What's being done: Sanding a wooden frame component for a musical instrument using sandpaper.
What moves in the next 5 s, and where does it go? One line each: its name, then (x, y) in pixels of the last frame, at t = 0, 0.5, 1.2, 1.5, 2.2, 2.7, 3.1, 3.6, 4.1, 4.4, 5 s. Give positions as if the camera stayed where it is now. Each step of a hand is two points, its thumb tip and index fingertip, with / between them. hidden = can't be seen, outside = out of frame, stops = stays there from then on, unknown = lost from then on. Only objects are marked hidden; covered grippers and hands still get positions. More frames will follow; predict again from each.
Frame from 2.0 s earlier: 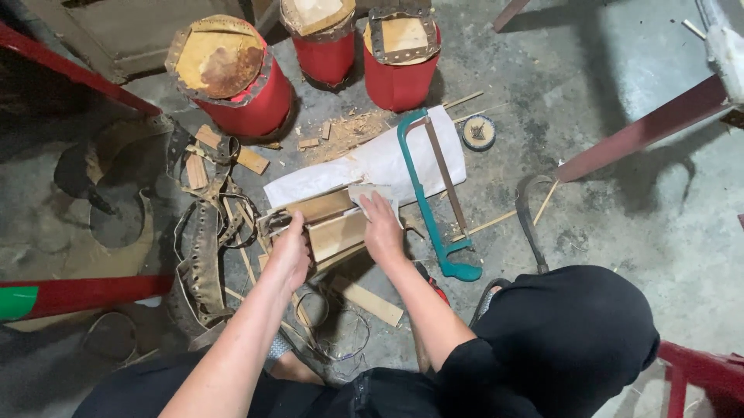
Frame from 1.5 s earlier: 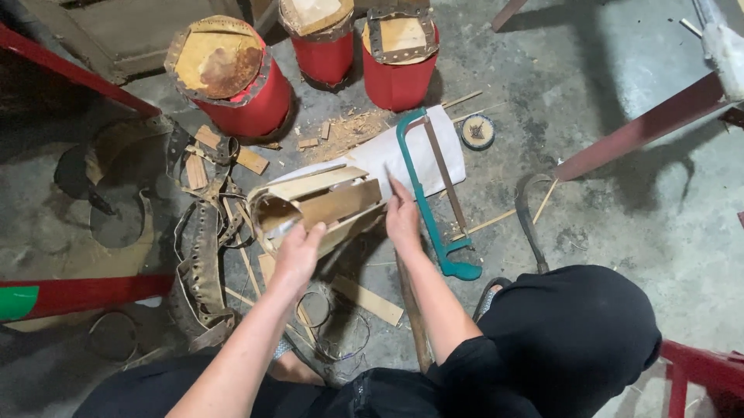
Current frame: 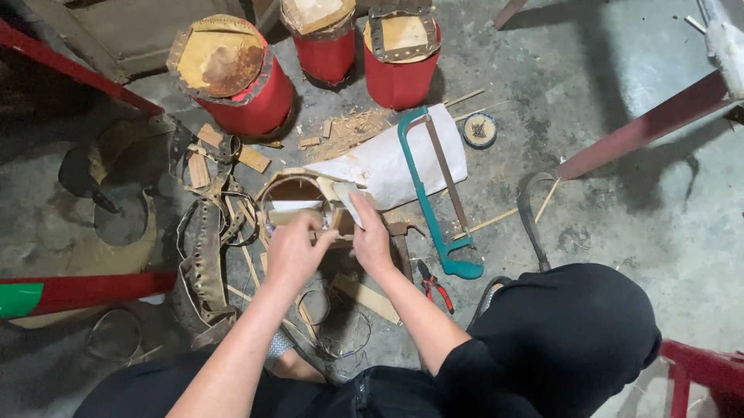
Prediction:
slatted wooden drum frame: (314, 209) (306, 222) (304, 222) (310, 203) (309, 204) (311, 204) (305, 201) (307, 206) stops
sheet of sandpaper: (350, 201) (336, 215) (327, 216) (383, 185) (355, 196) (361, 195) (352, 196) (358, 195) (329, 212) (354, 202) (349, 205)
left hand: (341, 233)/(323, 229) (301, 205)/(298, 210) (305, 212)/(303, 211) (323, 231)/(323, 226) (315, 227)/(312, 205) (318, 227)/(307, 230) (292, 206)/(274, 212) (301, 199)/(295, 202) (299, 207)/(307, 203) (302, 213)/(305, 206) (292, 211)/(294, 205)
right hand: (359, 221)/(350, 194) (346, 236)/(332, 209) (333, 230)/(312, 214) (385, 193)/(376, 192) (355, 214)/(350, 187) (369, 217)/(358, 194) (361, 219)/(349, 196) (366, 220)/(355, 196) (333, 228)/(306, 207) (355, 215)/(343, 197) (357, 223)/(340, 204)

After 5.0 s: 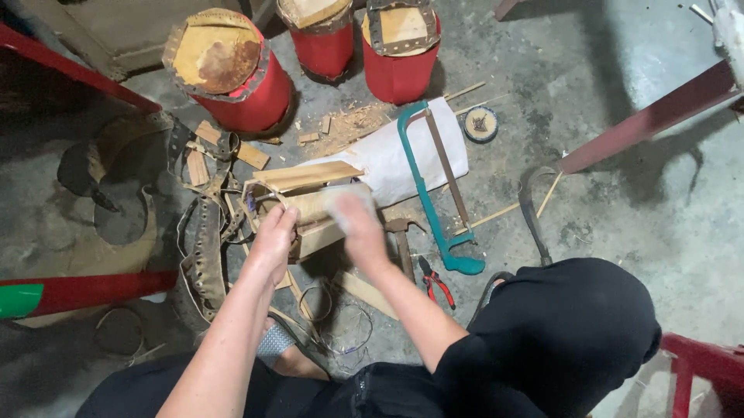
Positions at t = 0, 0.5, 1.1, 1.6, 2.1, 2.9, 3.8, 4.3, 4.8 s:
sheet of sandpaper: (348, 203) (363, 202) (332, 209) (324, 216) (339, 206) (317, 199) (367, 179) (359, 188) (327, 210)
left hand: (291, 210)/(292, 204) (293, 197)/(293, 220) (295, 204)/(294, 204) (292, 202)/(301, 205) (294, 210)/(299, 210) (313, 217)/(316, 212) (324, 239)/(309, 239) (293, 213)/(276, 213) (297, 217)/(299, 219)
right hand: (356, 221)/(338, 202) (374, 222)/(362, 199) (338, 227)/(322, 206) (328, 233)/(306, 213) (344, 227)/(325, 206) (322, 223)/(303, 204) (373, 202)/(363, 180) (364, 207)/(352, 185) (330, 231)/(305, 210)

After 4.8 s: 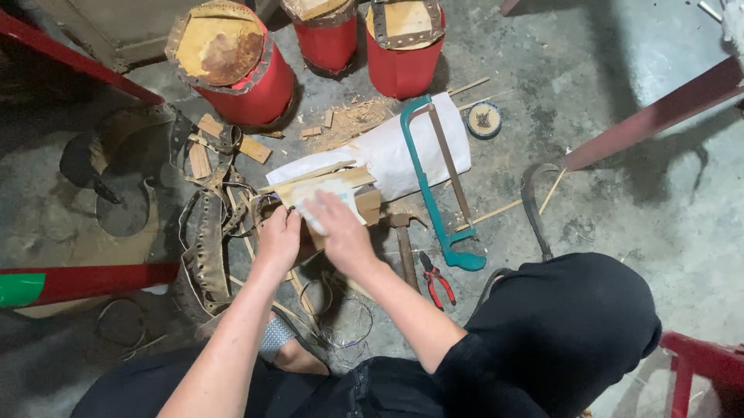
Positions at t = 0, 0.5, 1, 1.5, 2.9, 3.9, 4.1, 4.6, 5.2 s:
sheet of sandpaper: (328, 203) (342, 197) (364, 186) (345, 195) (350, 187) (353, 188) (351, 188) (323, 206) (364, 186)
left hand: (297, 210)/(299, 212) (298, 208)/(298, 210) (299, 208)/(297, 208) (322, 221)/(321, 210) (323, 235)/(330, 221) (303, 204)/(288, 205) (292, 200)/(282, 203) (290, 209)/(284, 201) (313, 218)/(310, 212)
right hand: (331, 224)/(305, 203) (347, 217)/(325, 198) (370, 207)/(357, 185) (337, 206)/(323, 193) (349, 199)/(337, 180) (352, 208)/(342, 189) (352, 208)/(342, 190) (324, 228)/(304, 210) (368, 207)/(356, 190)

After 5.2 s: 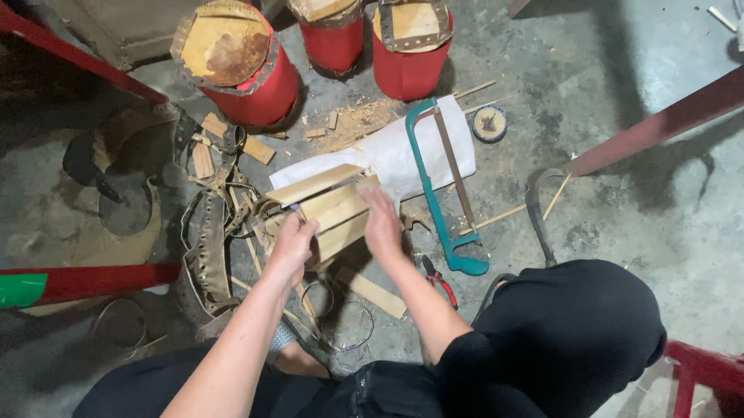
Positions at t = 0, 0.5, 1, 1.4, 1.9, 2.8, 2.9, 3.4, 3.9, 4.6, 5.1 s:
slatted wooden drum frame: (319, 214) (315, 198) (320, 199) (321, 201) (327, 200) (321, 213) (321, 211) (321, 212) (324, 219) (321, 210) (318, 212)
sheet of sandpaper: (369, 188) (375, 177) (356, 192) (360, 192) (362, 190) (361, 197) (335, 206) (350, 199) (377, 183) (341, 198) (355, 192)
left hand: (318, 220)/(314, 214) (331, 228)/(322, 215) (322, 231)/(322, 217) (329, 241)/(330, 225) (322, 233)/(323, 215) (322, 230)/(313, 214) (318, 230)/(309, 217) (324, 230)/(315, 213) (299, 204)/(293, 221) (318, 206)/(303, 216) (319, 210)/(311, 214)
right hand: (373, 210)/(361, 193) (385, 196)/(375, 175) (346, 203)/(326, 193) (350, 203)/(336, 192) (360, 205)/(351, 186) (347, 201)/(335, 186) (327, 223)/(311, 209) (351, 216)/(332, 204) (382, 202)/(374, 182) (332, 215)/(316, 201) (345, 203)/(328, 190)

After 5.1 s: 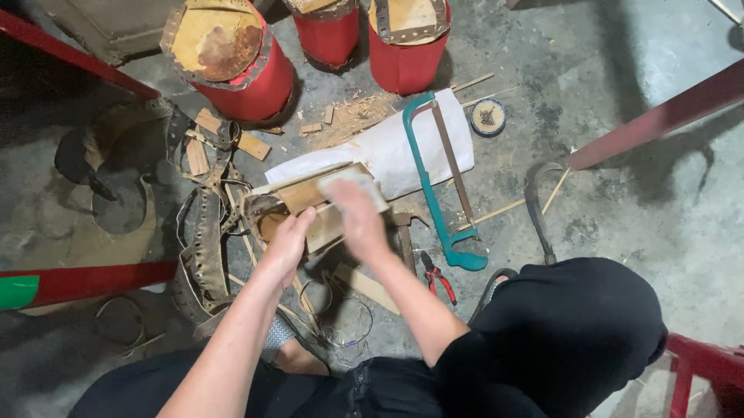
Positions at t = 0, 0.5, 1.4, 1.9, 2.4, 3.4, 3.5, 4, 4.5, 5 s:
sheet of sandpaper: (351, 190) (361, 184) (334, 197) (362, 183) (355, 188) (353, 192) (354, 188) (354, 192) (335, 201) (325, 204)
left hand: (315, 210)/(307, 213) (335, 230)/(321, 232) (306, 214)/(278, 170) (304, 215)/(265, 178) (299, 206)/(258, 182) (312, 228)/(304, 200) (318, 230)/(308, 203) (309, 226)/(289, 199) (318, 229)/(298, 184) (302, 221)/(282, 182)
right hand: (341, 202)/(323, 189) (361, 200)/(346, 178) (329, 218)/(308, 201) (364, 204)/(349, 181) (354, 211)/(340, 188) (348, 203)/(336, 185) (363, 207)/(348, 182) (367, 209)/(353, 186) (338, 221)/(320, 195) (321, 224)/(303, 200)

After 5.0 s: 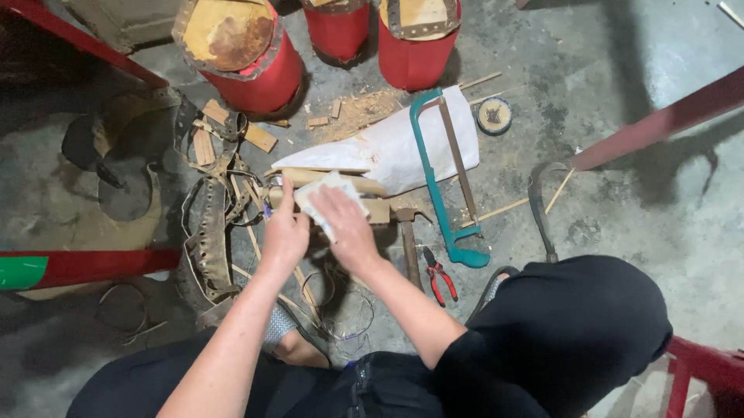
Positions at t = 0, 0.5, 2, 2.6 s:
slatted wooden drum frame: (324, 199) (312, 181) (317, 195) (315, 191)
sheet of sandpaper: (330, 201) (368, 160) (371, 178) (328, 198)
left hand: (308, 217)/(289, 178) (310, 212)/(280, 164) (304, 249)/(303, 197) (304, 239)/(286, 183)
right hand: (326, 221)/(309, 197) (377, 187)/(369, 162) (372, 187)/(373, 167) (317, 233)/(314, 192)

